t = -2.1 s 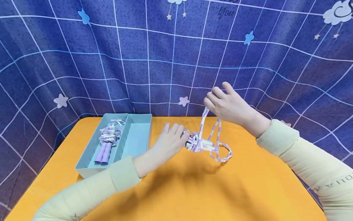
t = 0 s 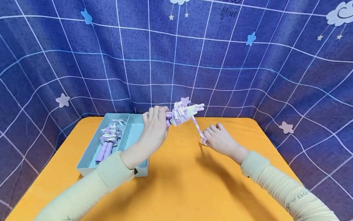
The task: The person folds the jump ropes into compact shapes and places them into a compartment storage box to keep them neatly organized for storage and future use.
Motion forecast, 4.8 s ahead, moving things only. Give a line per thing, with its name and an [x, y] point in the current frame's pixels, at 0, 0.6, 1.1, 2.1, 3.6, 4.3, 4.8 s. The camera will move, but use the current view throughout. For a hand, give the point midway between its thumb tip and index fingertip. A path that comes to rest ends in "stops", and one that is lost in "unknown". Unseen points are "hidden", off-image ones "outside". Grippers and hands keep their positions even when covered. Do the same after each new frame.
purple and white beaded jump rope: [180, 114] [176, 111] [172, 113] [179, 108] [203, 146] [202, 152] [194, 149]
left hand: [162, 117] [157, 113] [154, 114] [162, 115] [188, 134] [186, 141] [178, 140]
right hand: [200, 138] [197, 151] [197, 148] [189, 152] [205, 107] [213, 107] [209, 112]

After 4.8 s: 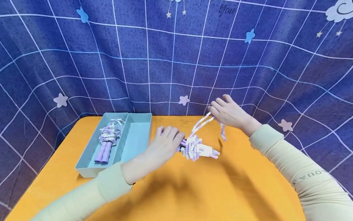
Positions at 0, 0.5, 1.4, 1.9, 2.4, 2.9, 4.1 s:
purple and white beaded jump rope: [192, 148] [188, 141] [184, 124] [179, 116] [174, 115] [174, 121] [192, 138]
left hand: [176, 139] [170, 132] [164, 120] [161, 116] [156, 116] [156, 119] [177, 129]
right hand: [208, 110] [205, 121] [196, 137] [194, 147] [187, 155] [187, 150] [199, 111]

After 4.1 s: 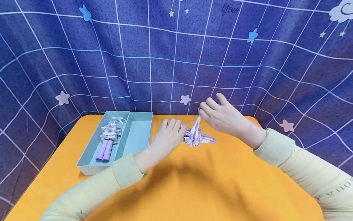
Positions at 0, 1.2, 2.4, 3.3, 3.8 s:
purple and white beaded jump rope: [194, 137] [190, 138] [182, 125] [174, 118] [176, 122]
left hand: [178, 128] [172, 131] [163, 120] [154, 116] [158, 119]
right hand: [201, 110] [196, 118] [185, 142] [186, 154] [186, 141]

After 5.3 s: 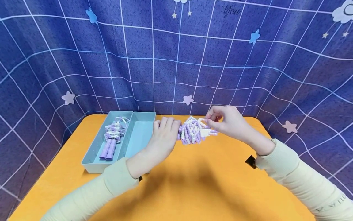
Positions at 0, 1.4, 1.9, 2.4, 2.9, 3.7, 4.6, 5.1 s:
purple and white beaded jump rope: [192, 131] [190, 128] [190, 129] [190, 127] [186, 125] [184, 125] [158, 117] [144, 120]
left hand: [172, 127] [170, 129] [170, 129] [171, 130] [167, 129] [166, 130] [144, 125] [131, 128]
right hand: [203, 122] [203, 127] [203, 126] [205, 121] [206, 121] [209, 119] [213, 125] [211, 134]

